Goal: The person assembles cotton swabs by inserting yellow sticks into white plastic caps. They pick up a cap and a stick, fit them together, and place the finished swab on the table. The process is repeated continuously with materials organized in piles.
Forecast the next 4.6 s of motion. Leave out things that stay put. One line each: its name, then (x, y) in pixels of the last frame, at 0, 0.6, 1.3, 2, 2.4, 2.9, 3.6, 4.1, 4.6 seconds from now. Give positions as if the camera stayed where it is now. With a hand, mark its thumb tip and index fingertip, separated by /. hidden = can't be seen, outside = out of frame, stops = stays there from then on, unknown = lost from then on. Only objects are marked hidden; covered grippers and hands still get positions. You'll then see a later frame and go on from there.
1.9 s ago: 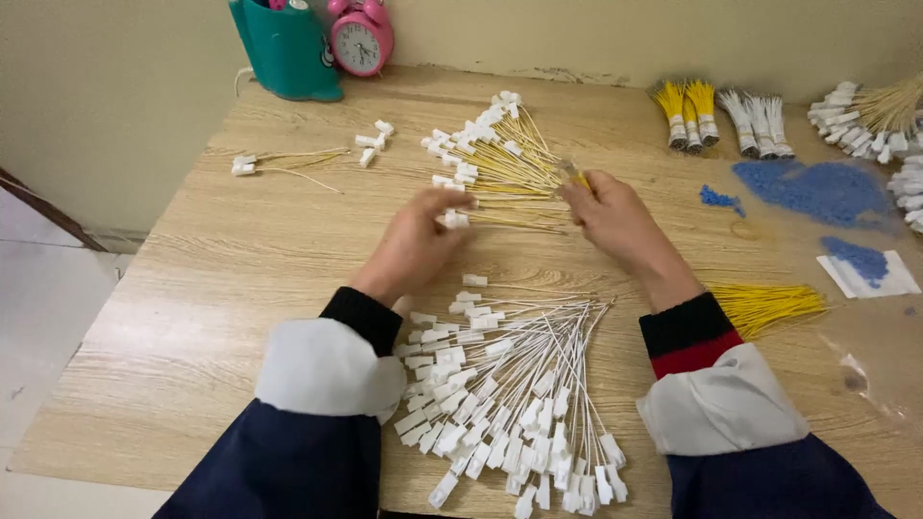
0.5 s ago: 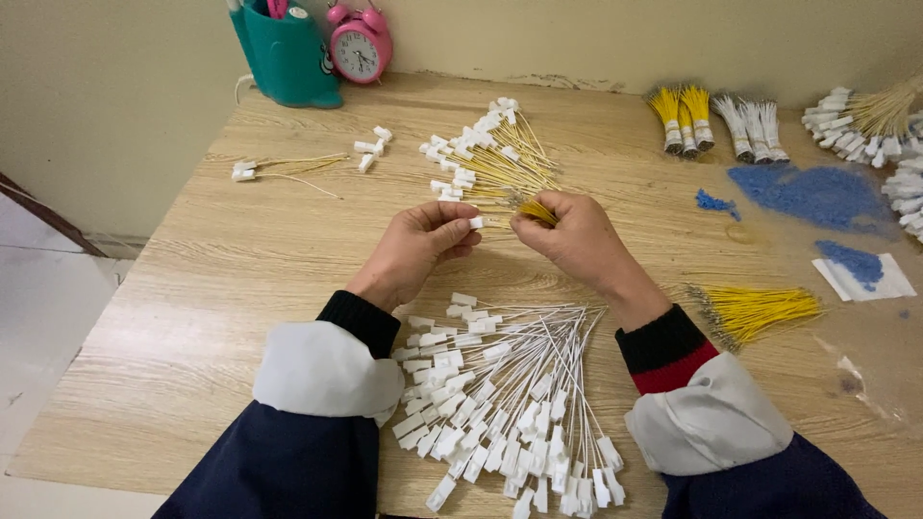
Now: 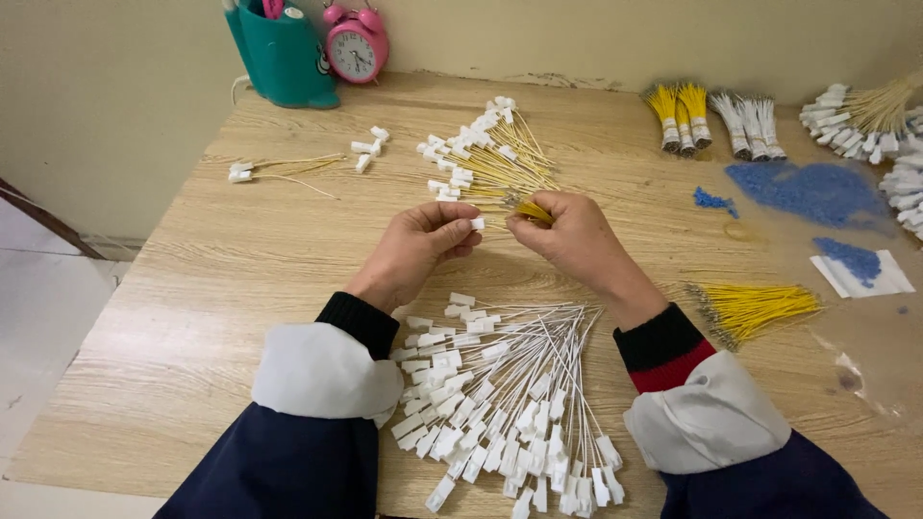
handful of yellow wires: (532, 211) (524, 217) (585, 198) (517, 221) (518, 223) (517, 218) stops
white connector with wire: (476, 223) (482, 228) (456, 231) (453, 235) hidden hidden hidden hidden hidden
white connector with wire: (461, 298) (461, 298) (461, 298) (469, 305) (474, 242) (475, 230) stops
left hand: (470, 223)/(476, 212) (476, 224)/(479, 214) (463, 233)/(466, 210) (469, 307)/(470, 296) (480, 248)/(483, 235) (478, 234)/(480, 229) (463, 224)/(472, 212) (461, 212)/(472, 218) (464, 208)/(471, 223)
right hand: (517, 232)/(515, 231) (504, 234)/(511, 242) (570, 204)/(577, 224) (513, 226)/(515, 230) (509, 237)/(512, 237) (501, 233)/(505, 237) (506, 231)/(510, 235) stops

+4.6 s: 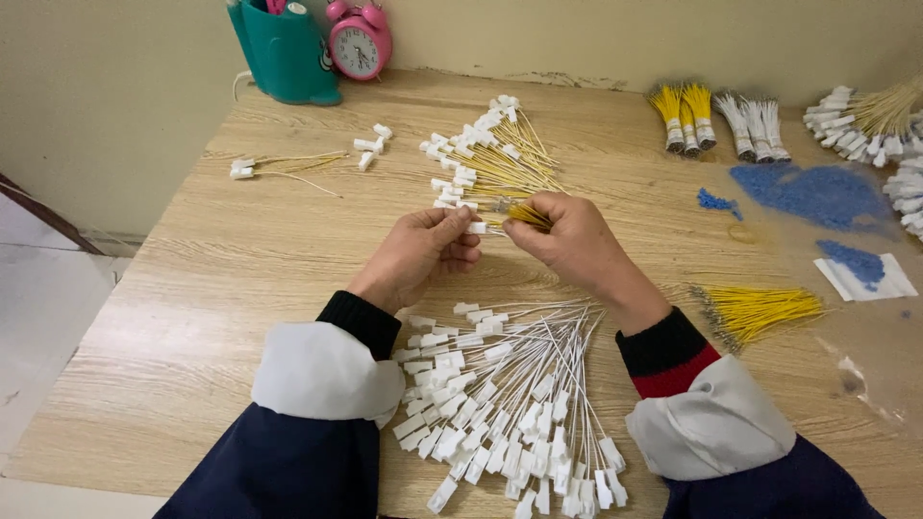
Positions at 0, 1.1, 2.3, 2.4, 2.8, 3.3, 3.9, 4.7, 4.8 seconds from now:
handful of yellow wires: (524, 213) (526, 211) (542, 205) (575, 191) (554, 192) (515, 224) (510, 230) (531, 214) (532, 213)
white connector with wire: (476, 228) (472, 222) (468, 221) (457, 222) (453, 228) hidden hidden hidden hidden
white connector with wire: (466, 308) (466, 308) (466, 308) (466, 308) (466, 308) (471, 253) (486, 241) (484, 230) (483, 227)
left hand: (467, 207)/(474, 222) (461, 201)/(473, 213) (461, 205)/(464, 213) (452, 206)/(451, 210) (466, 307)/(470, 273) (461, 261)/(471, 244) (490, 228)/(492, 233) (474, 222)/(482, 218) (473, 222)/(480, 213)
right hand: (515, 234)/(512, 234) (516, 230)/(511, 230) (534, 224)/(537, 236) (568, 209)/(568, 222) (545, 204)/(548, 215) (510, 236)/(518, 242) (504, 242)/(506, 242) (521, 234)/(520, 233) (520, 232)/(520, 233)

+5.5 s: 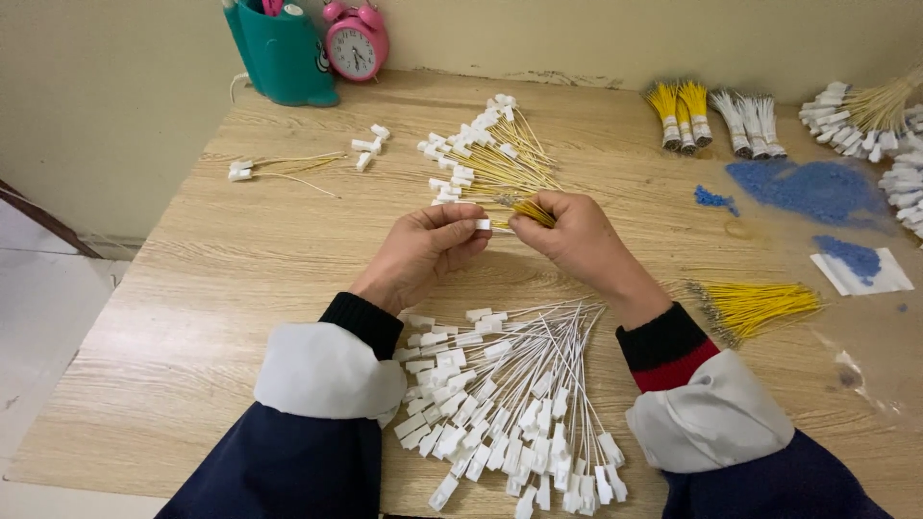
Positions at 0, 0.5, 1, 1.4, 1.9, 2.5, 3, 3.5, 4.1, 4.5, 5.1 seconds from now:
handful of yellow wires: (531, 211) (533, 207) (528, 208) (526, 212) (519, 216) (577, 194) (546, 198) (517, 222) (509, 230) (519, 218) (529, 213)
white connector with wire: (482, 225) (479, 222) (480, 221) (482, 223) (485, 228) (461, 222) (458, 241) hidden hidden hidden hidden
white connector with wire: (477, 313) (477, 313) (477, 313) (477, 313) (477, 313) (477, 313) (480, 313) (478, 273) (482, 241) (480, 234) (477, 228)
left hand: (476, 224)/(481, 211) (473, 224)/(478, 210) (473, 225)/(478, 213) (477, 224)/(482, 212) (479, 227)/(482, 215) (454, 222)/(455, 211) (472, 326)/(483, 297) (471, 276)/(481, 265) (486, 231)/(485, 230) (481, 226)/(483, 230) (470, 224)/(480, 217)
right hand: (514, 228)/(514, 228) (516, 223)/(514, 220) (511, 224)/(513, 219) (507, 232)/(506, 229) (500, 231)/(501, 232) (561, 209)/(561, 217) (535, 201)/(544, 220) (508, 230)/(524, 251) (502, 238)/(512, 253) (505, 227)/(512, 237) (508, 229)/(508, 224)

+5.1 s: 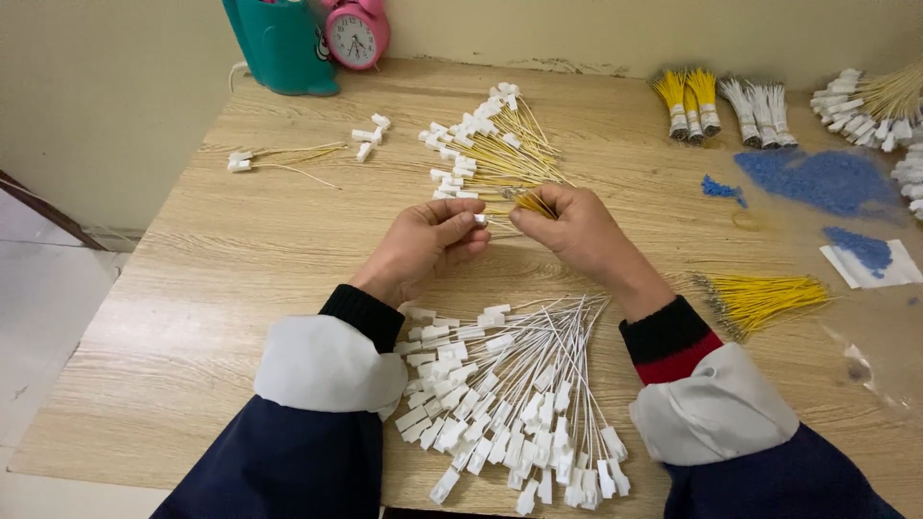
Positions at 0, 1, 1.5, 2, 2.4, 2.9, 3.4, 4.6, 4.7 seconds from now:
handful of yellow wires: (532, 203) (529, 207) (526, 207) (521, 210) (552, 198) (562, 190) (530, 212) stops
white connector with wire: (479, 219) (480, 221) (482, 219) (488, 224) (468, 217) (460, 234) hidden hidden hidden
white connector with wire: (498, 308) (498, 308) (498, 308) (498, 308) (498, 308) (498, 306) (486, 260) (487, 225) (488, 222)
left hand: (472, 215)/(482, 208) (473, 207)/(485, 210) (476, 204)/(485, 206) (481, 211)/(486, 212) (467, 206)/(469, 204) (517, 311)/(504, 295) (486, 256)/(493, 248) (481, 214)/(488, 216) (483, 220)/(489, 211)
right hand: (510, 220)/(510, 215) (511, 223)/(510, 221) (508, 220)/(505, 220) (499, 225)/(498, 225) (538, 212)/(539, 221) (539, 194)/(551, 212) (509, 224)/(532, 238) (509, 220)/(510, 221) (515, 224)/(516, 227)

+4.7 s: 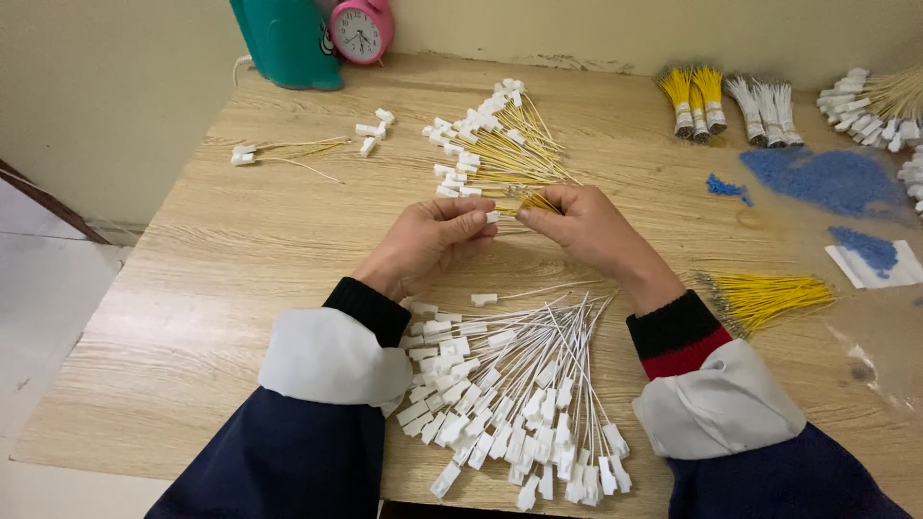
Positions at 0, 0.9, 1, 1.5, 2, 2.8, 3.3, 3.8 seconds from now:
handful of yellow wires: (538, 202) (536, 204) (535, 205) (539, 200) (536, 203) (534, 202) (565, 172) (518, 215)
white connector with wire: (490, 216) (489, 218) (489, 218) (484, 215) (488, 217) (490, 218) (464, 232) hidden
white connector with wire: (485, 298) (485, 298) (485, 298) (485, 298) (485, 298) (485, 298) (485, 298) (485, 247)
left hand: (486, 215)/(492, 206) (480, 218)/(490, 204) (481, 216)/(490, 203) (476, 214)/(485, 203) (481, 216)/(488, 204) (482, 216)/(487, 204) (498, 266)/(498, 228) (486, 257)/(489, 241)
right hand: (518, 219)/(518, 221) (517, 224)/(517, 221) (517, 223)/(519, 222) (526, 220)/(525, 219) (513, 219)/(515, 218) (517, 228)/(515, 228) (560, 175)/(561, 200) (513, 224)/(530, 240)

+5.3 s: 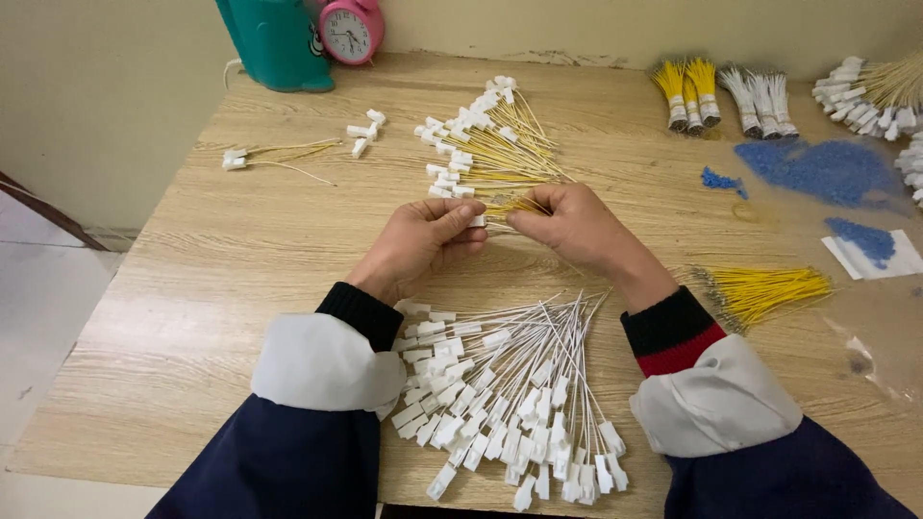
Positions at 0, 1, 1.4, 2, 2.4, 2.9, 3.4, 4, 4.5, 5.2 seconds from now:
handful of yellow wires: (524, 205) (523, 204) (519, 207) (508, 212) (585, 178) (586, 182) (585, 219) (552, 221) (485, 182) (514, 144)
pile of white-wire connectors: (508, 391) (508, 391) (508, 391) (508, 391) (508, 391) (508, 391) (491, 369) (498, 371) (467, 315) (490, 306)
pile of yellow-wire connectors: (485, 146) (485, 146) (485, 146) (485, 146) (485, 146) (485, 146) (485, 146) (485, 146) (489, 137) (495, 111)
white connector with wire: (476, 219) (474, 217) (477, 218) (479, 221) (460, 215) (444, 234) (444, 234) (444, 234) (455, 207) (456, 167)
left hand: (471, 207)/(480, 208) (470, 202)/(479, 206) (472, 203)/(479, 207) (477, 205)/(481, 210) (456, 203)/(459, 201) (545, 295)/(554, 281) (623, 441)/(606, 413) (588, 499)/(599, 459) (522, 434)/(540, 417) (452, 233)/(491, 237)
right hand: (513, 228)/(512, 228) (502, 219)/(506, 217) (501, 220)/(507, 223) (498, 225)/(495, 227) (566, 190)/(568, 197) (580, 184)/(587, 202) (573, 223)/(581, 240) (533, 230)/(536, 229) (466, 200)/(474, 182) (508, 156)/(511, 172)

